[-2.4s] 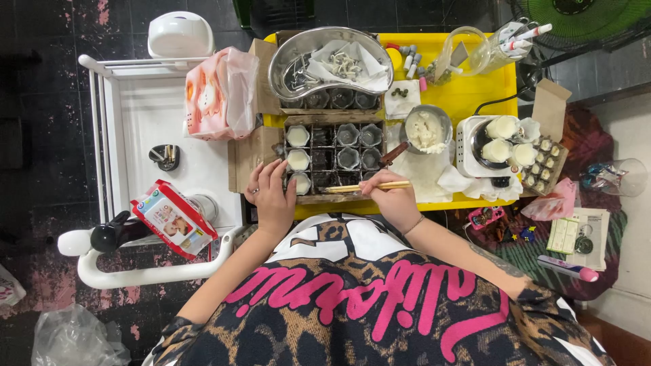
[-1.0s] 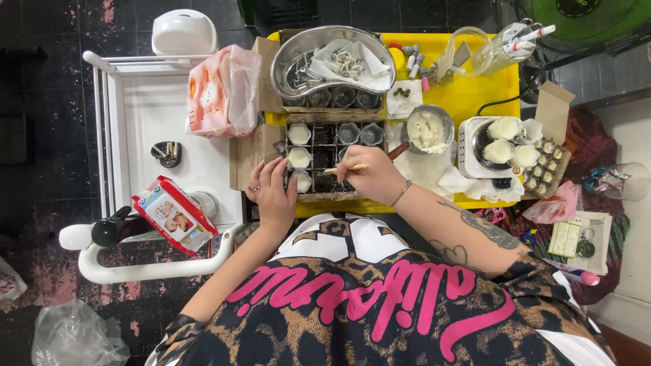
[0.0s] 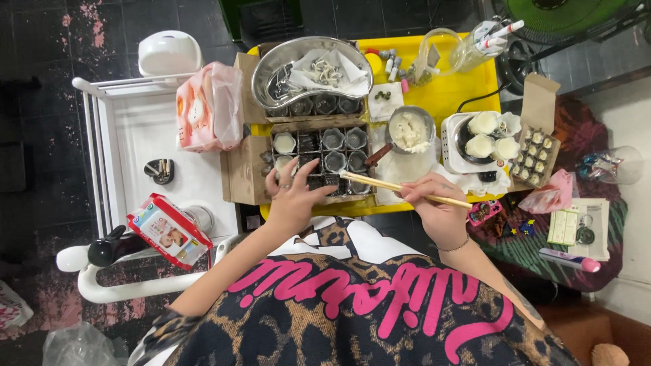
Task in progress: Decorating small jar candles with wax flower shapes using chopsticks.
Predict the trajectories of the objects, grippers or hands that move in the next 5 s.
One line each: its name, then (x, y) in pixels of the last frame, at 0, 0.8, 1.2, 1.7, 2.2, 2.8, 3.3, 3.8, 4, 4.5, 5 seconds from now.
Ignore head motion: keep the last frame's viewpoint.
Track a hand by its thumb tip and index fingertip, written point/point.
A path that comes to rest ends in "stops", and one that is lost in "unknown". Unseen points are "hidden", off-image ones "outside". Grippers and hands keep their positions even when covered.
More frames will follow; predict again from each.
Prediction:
pair of wooden chopsticks: (406, 189) (409, 195) (368, 186) (350, 189) (355, 195) (358, 189) (352, 186) (353, 178) (356, 173) (349, 179) (363, 169)
left hand: (314, 195)/(332, 190) (313, 194)/(326, 194) (322, 196)/(331, 195) (323, 199)/(331, 196) (308, 194)/(324, 194) (307, 196)/(318, 197) stops
right hand: (406, 194)/(408, 198) (409, 198)/(410, 202) (371, 193)/(364, 195) (351, 194)/(349, 199) (361, 208)/(363, 210) (360, 196)/(359, 201) (356, 195)/(361, 200) (360, 187)/(359, 192) (363, 181)/(362, 186) (354, 188)/(361, 190) (368, 174)/(371, 181)

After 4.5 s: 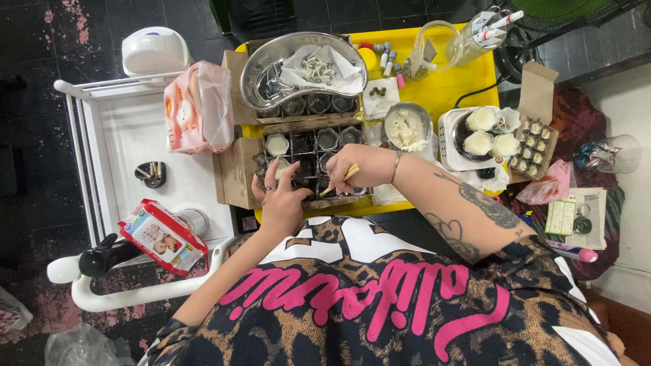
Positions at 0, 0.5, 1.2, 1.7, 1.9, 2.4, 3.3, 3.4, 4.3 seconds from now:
pair of wooden chopsticks: (341, 180) (353, 170) (353, 177) (353, 183) (353, 185) (354, 183) (357, 190) (358, 185) (489, 159)
left hand: (301, 198)/(310, 197) (301, 198)/(310, 198) (303, 197)/(313, 195) (304, 197)/(313, 196) (304, 196)/(313, 195) (305, 195)/(313, 194) (300, 197)/(316, 193) (299, 197)/(317, 193) (346, 159)/(357, 153)
right hand: (346, 189)/(352, 191) (359, 175)/(362, 182) (356, 184)/(355, 189) (358, 190)/(357, 196) (362, 196)/(366, 195) (358, 192)/(361, 197) (357, 198)/(359, 204) (358, 191)/(357, 197) (483, 156)/(502, 154)

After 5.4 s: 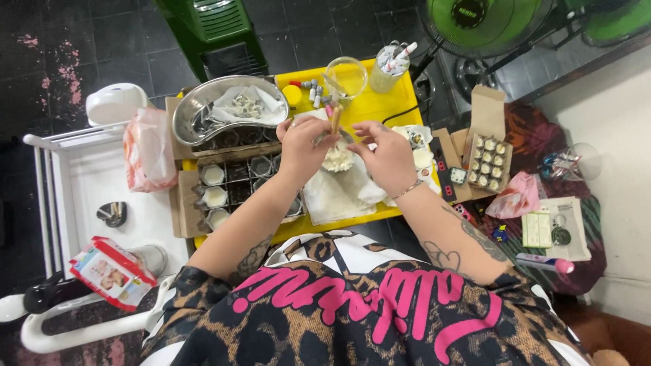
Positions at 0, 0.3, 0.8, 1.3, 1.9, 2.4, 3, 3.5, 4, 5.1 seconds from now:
pair of wooden chopsticks: (335, 121) (327, 126) (323, 131) (314, 127) (304, 119) (317, 124) (321, 128) (304, 116) (301, 129) (301, 131)
left hand: (337, 139)/(335, 133) (330, 139)/(328, 134) (327, 141)/(329, 138) (320, 139)/(323, 137) (311, 128)/(311, 123) (323, 139)/(324, 134) (323, 138)/(326, 135) (312, 124)/(311, 124) (308, 138)/(309, 133) (307, 139)/(307, 133)
right hand: (347, 147)/(357, 128) (344, 159)/(347, 147) (335, 147)/(335, 131) (334, 150)/(330, 133) (341, 153)/(333, 129) (325, 153)/(326, 123) (328, 153)/(327, 125) (335, 156)/(344, 121) (334, 176)/(347, 140) (351, 164)/(343, 187)

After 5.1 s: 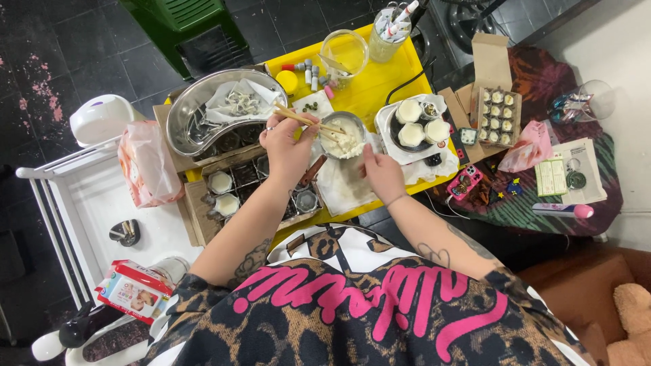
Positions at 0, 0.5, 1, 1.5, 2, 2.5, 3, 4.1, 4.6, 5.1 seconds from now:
right hand: (365, 146)/(359, 171) (360, 144)/(360, 179) (368, 153)/(361, 175) (377, 127)/(374, 140) (368, 117)/(369, 135) (365, 159)/(377, 146) (353, 180)/(369, 167) (349, 184)/(365, 172) (352, 171)/(349, 150) (357, 179)/(351, 158)

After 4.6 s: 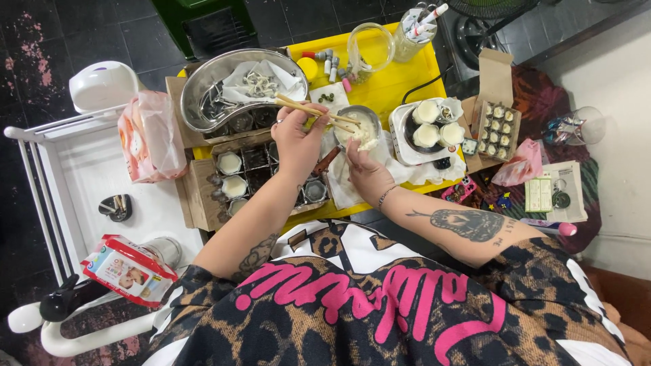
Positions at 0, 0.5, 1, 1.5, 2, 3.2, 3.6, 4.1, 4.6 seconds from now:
left hand: (328, 118)/(325, 114) (328, 118)/(325, 113) (326, 119)/(323, 112) (333, 130)/(332, 125) (324, 130)/(324, 124) (323, 129)/(322, 124) (322, 129)/(322, 122) (324, 130)/(324, 122) (328, 130)/(326, 124)
right hand: (360, 168)/(359, 147) (364, 177)/(360, 155) (417, 143)/(397, 146) (380, 175)/(380, 161) (347, 179)/(338, 154) (362, 174)/(371, 163) (366, 176)/(371, 155) (356, 170)/(368, 134) (363, 187)/(362, 159)

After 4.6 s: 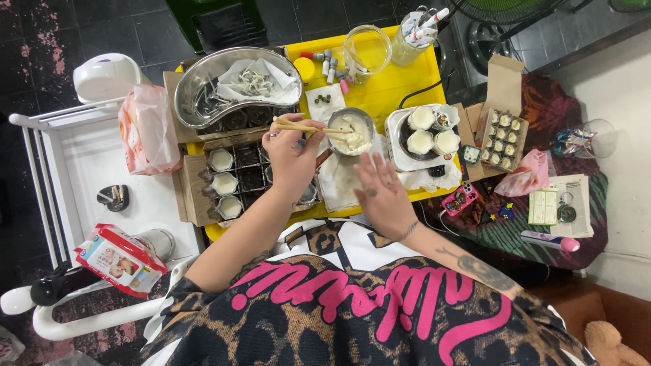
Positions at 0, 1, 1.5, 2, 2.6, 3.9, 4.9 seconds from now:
right hand: (358, 193)/(358, 165) (368, 179)/(374, 136) (358, 191)/(367, 153) (352, 182)/(358, 166) (367, 184)/(369, 144) (370, 152)/(387, 135) (375, 183)/(366, 171)

